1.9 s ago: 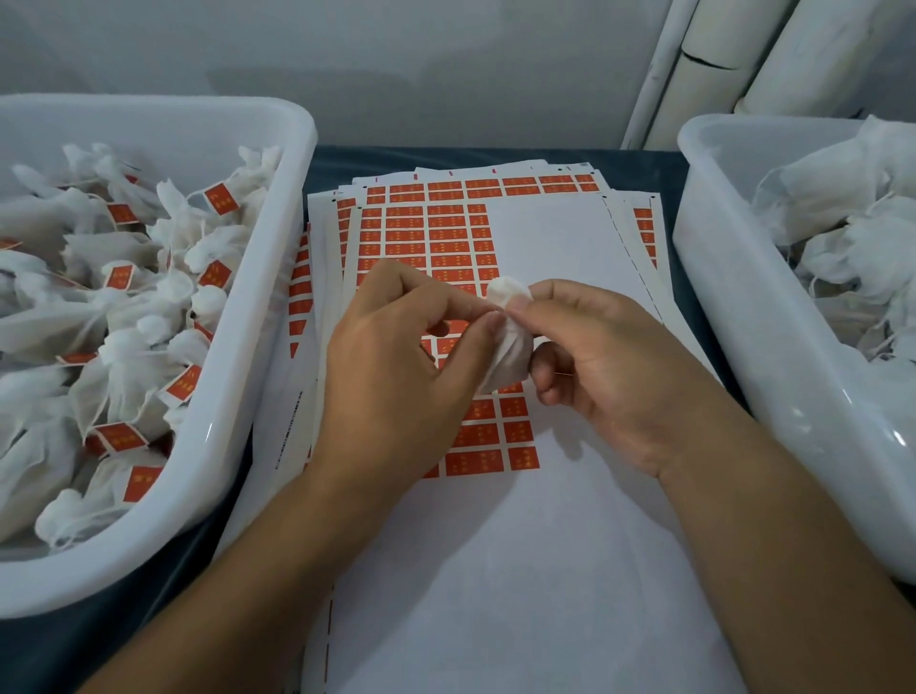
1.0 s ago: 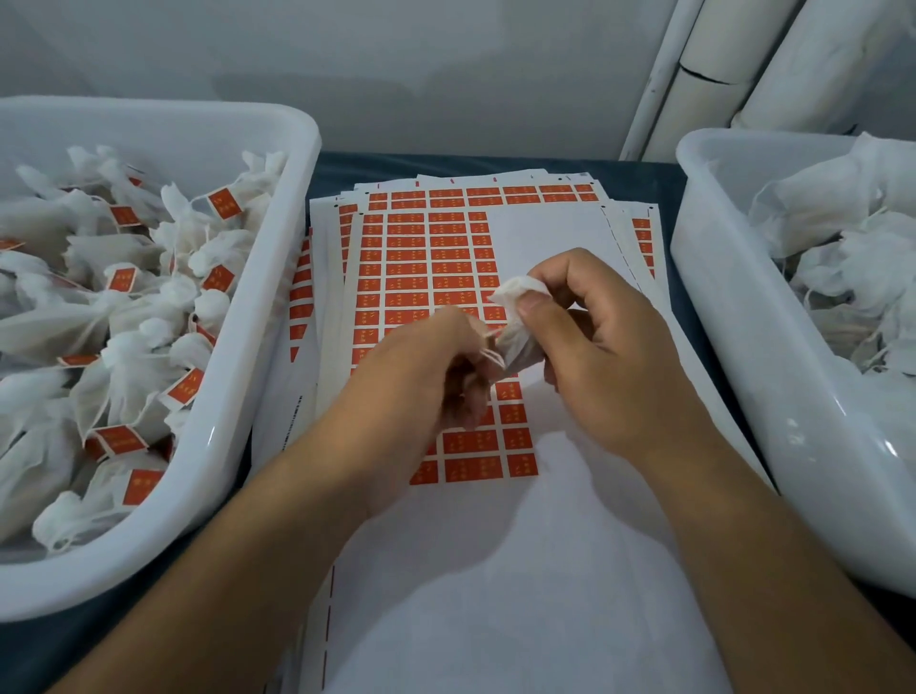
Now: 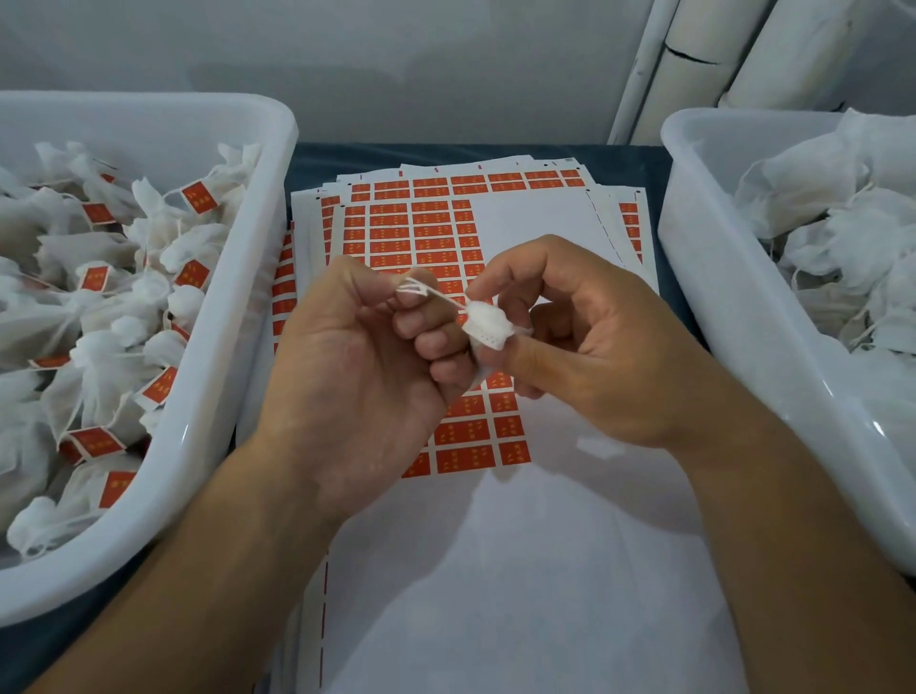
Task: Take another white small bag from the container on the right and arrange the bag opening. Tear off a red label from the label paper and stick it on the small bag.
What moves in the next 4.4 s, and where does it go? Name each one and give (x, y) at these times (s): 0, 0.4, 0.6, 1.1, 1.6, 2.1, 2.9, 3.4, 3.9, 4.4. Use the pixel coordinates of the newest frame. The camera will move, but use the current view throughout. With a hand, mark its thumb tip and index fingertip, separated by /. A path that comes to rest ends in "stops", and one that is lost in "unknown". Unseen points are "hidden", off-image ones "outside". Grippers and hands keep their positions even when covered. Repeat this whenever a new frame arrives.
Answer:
small white drawstring bag: (488, 326) (498, 329) (480, 337) (487, 323) (491, 384) (491, 393) (464, 389) stops
red label: (432, 462) (432, 462) (432, 462) (432, 462) (432, 462) (432, 462) (444, 458) (452, 449) (468, 417) (504, 334)
left hand: (413, 288)/(412, 309) (412, 289)/(410, 309) (401, 289)/(403, 305) (410, 289)/(424, 315) (369, 499)/(339, 427) (336, 517)/(304, 459) (426, 503)/(425, 450) (421, 500)/(411, 447) (393, 523)/(333, 422) (396, 446)/(363, 356)
right hand: (477, 337)/(468, 288) (472, 337)/(476, 280) (454, 368)/(458, 318) (476, 302)/(488, 310) (466, 393)/(488, 356) (465, 405)/(486, 350) (423, 509)/(432, 458) (432, 448)/(450, 472) (487, 366)/(473, 410) (580, 312)/(529, 330)

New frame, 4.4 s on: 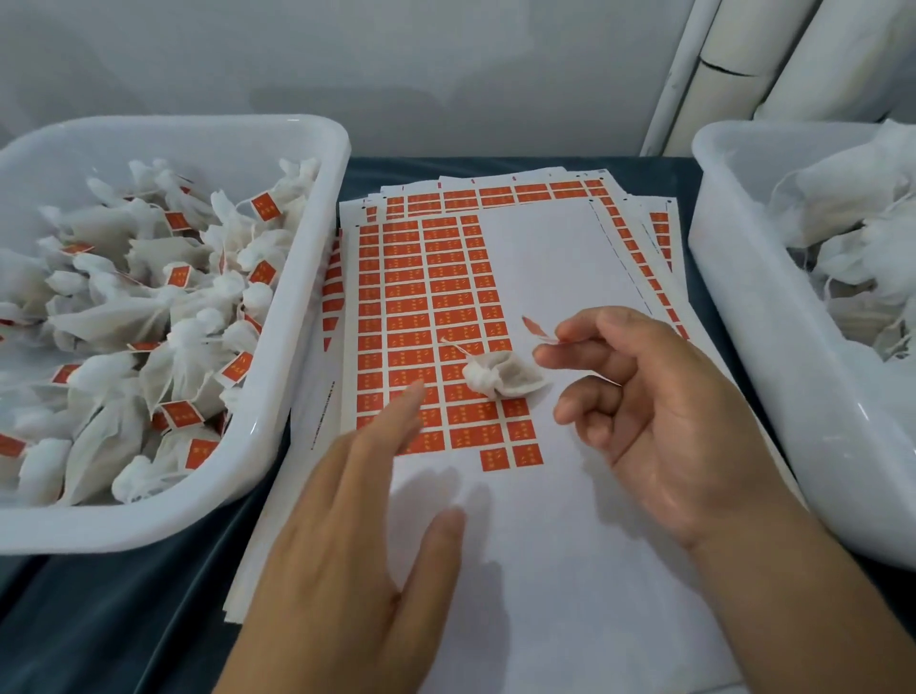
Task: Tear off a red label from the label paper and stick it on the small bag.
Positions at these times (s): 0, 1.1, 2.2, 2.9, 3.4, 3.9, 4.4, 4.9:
small white drawstring bag: (504, 375) (506, 394) (517, 418) (515, 413) (495, 430) (473, 376) stops
red label: (537, 329) (536, 304) (509, 349) (499, 338) (495, 335) (527, 317) (536, 325) (528, 338)
left hand: (434, 430)/(407, 349) (505, 349)/(526, 309) (513, 364)/(545, 319) (507, 337)/(516, 272) (520, 338)/(510, 273) (554, 335)/(518, 290) (534, 328)/(524, 326) (532, 326)/(528, 344)
right hand: (606, 309)/(560, 324) (551, 294)/(555, 282) (514, 346)/(540, 330) (516, 333)/(519, 308) (516, 329)/(512, 324) (539, 303)/(549, 283) (542, 305)/(562, 290) (540, 321)/(520, 315)

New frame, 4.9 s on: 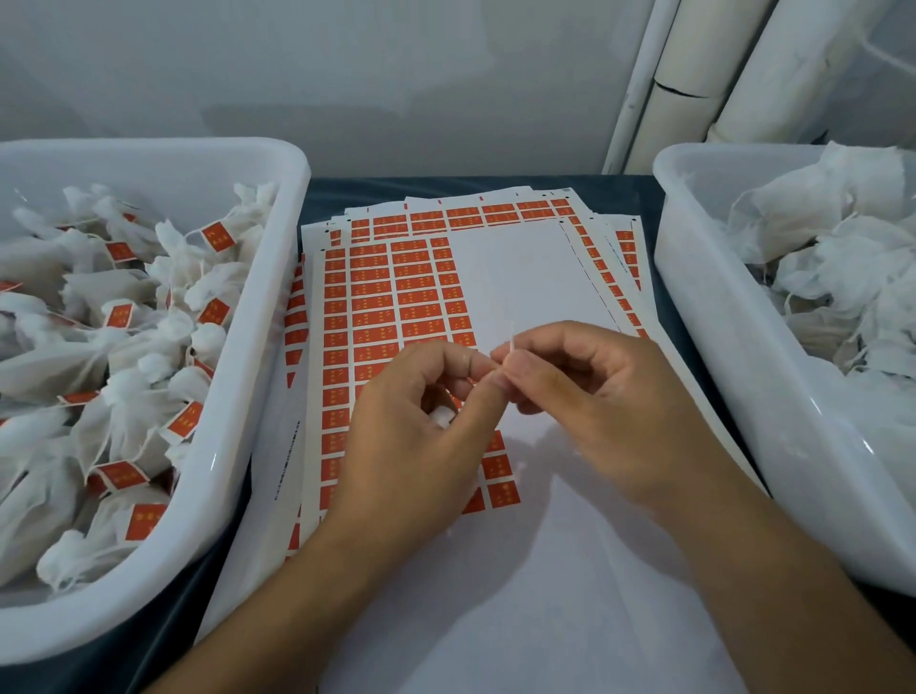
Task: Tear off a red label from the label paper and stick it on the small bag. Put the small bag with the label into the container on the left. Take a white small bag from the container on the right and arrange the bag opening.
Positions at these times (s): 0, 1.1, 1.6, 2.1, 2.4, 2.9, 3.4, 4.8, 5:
small white drawstring bag: (442, 416) hidden outside outside stops
small white drawstring bag: hidden hidden hidden hidden hidden hidden hidden (421, 318) (438, 342)
red label: (502, 372) hidden outside hidden hidden hidden hidden hidden hidden
right hand: (514, 359)/(493, 349) (595, 292)/(547, 303) (585, 306)/(539, 306) (597, 284)/(575, 281) (656, 162)/(656, 117) (738, 294)/(743, 286) (725, 248)/(710, 247) (454, 247)/(442, 277) (492, 253)/(457, 293)

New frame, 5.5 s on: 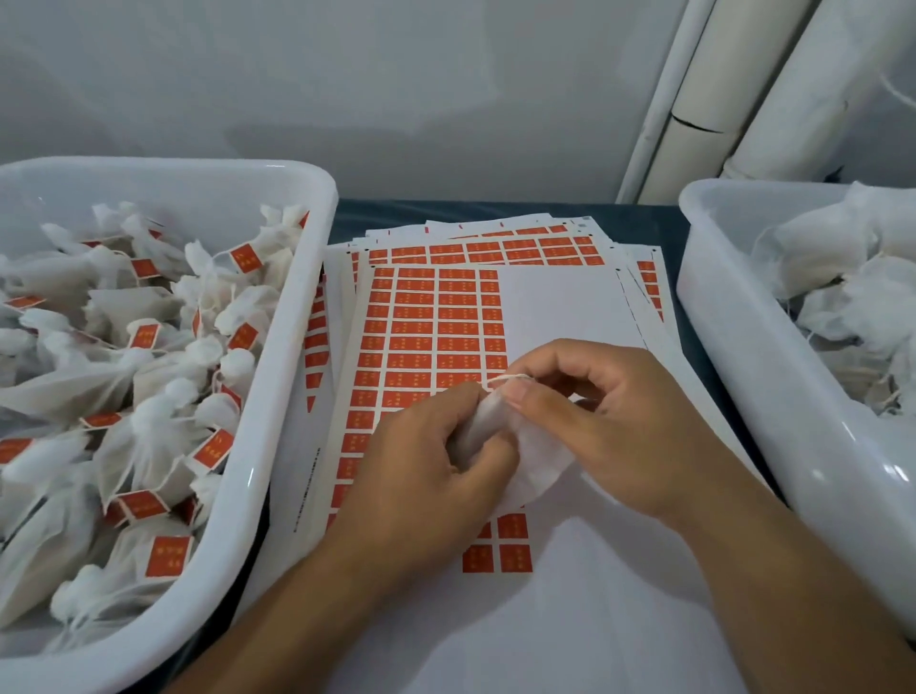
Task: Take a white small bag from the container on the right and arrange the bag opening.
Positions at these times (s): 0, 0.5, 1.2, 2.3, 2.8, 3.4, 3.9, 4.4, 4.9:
small white drawstring bag: (518, 446) (516, 451) (486, 465) (463, 350) (485, 404) (515, 480) (481, 459) (509, 412) (508, 411)
left hand: (512, 425)/(514, 436) (513, 414)/(519, 432) (503, 392)/(563, 447) (461, 348)/(478, 353) (525, 427)/(539, 482) (492, 394)/(517, 463) (463, 359)/(482, 374) (521, 383)/(531, 399) (502, 376)/(492, 379)
right hand: (508, 382)/(497, 385) (538, 338)/(519, 351) (550, 334)/(525, 320) (571, 313)/(560, 304) (485, 401)/(477, 358) (484, 434)/(488, 396) (484, 455)/(461, 399) (507, 373)/(485, 375) (515, 366)/(485, 375)

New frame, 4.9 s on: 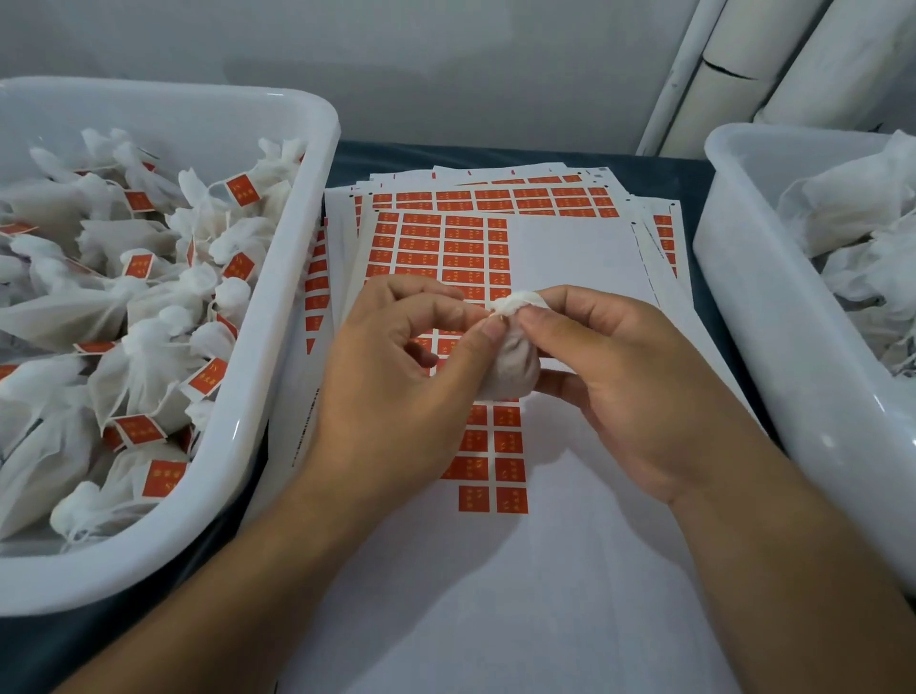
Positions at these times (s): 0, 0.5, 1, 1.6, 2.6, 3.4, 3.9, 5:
small white drawstring bag: (511, 351) (523, 363) (539, 345) (527, 366) (524, 357) (555, 347) (559, 323) (536, 359)
left hand: (506, 312)/(497, 317) (514, 313)/(514, 327) (507, 306)/(513, 327) (495, 312)/(505, 328) (505, 308)/(505, 340) (462, 303)/(468, 334) (437, 282)/(444, 312) (411, 518)/(364, 408)
right hand: (521, 305)/(489, 315) (534, 311)/(499, 299) (536, 300)/(499, 300) (528, 305)/(481, 313) (517, 293)/(486, 326) (519, 300)/(495, 305) (484, 334)/(501, 290) (501, 356)/(533, 286)

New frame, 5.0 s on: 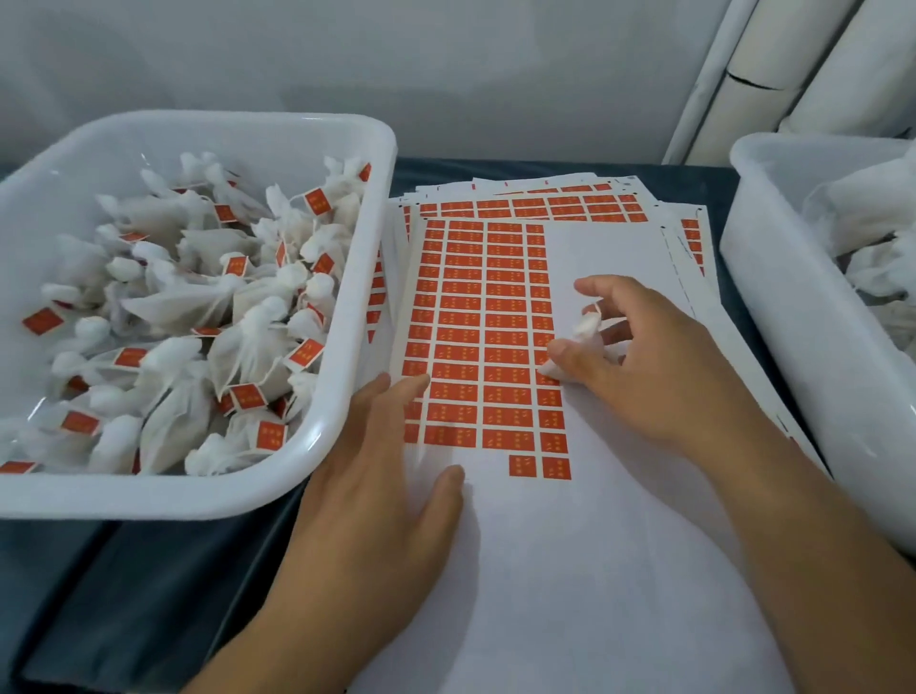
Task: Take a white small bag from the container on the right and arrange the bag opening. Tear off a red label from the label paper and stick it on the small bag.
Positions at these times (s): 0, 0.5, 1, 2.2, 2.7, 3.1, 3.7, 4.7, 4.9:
small white drawstring bag: (577, 343) (598, 372) (626, 414) stops
red label: (540, 467) (540, 467) (540, 467) (562, 456) (553, 459) (544, 459) (558, 472) (581, 447) (597, 450)
sheet of red labels: (567, 432) (590, 453) (591, 444) (581, 441) (569, 442) (582, 439) (582, 448) (565, 448) (576, 453)
left hand: (475, 470)/(441, 374) (458, 525)/(388, 423) (470, 510)/(508, 480) (455, 522)/(503, 477) (529, 487)/(522, 452) (510, 431)/(506, 411) (536, 475)/(524, 443) (519, 468)/(508, 427) (482, 457)/(440, 403)
right hand: (546, 341)/(573, 281) (561, 381)/(593, 316) (579, 464)/(638, 432) (578, 461)/(563, 481) (544, 478)/(545, 474) (545, 470)/(549, 463) (545, 484)/(535, 448) (592, 454)/(575, 461) (629, 420)/(605, 448)

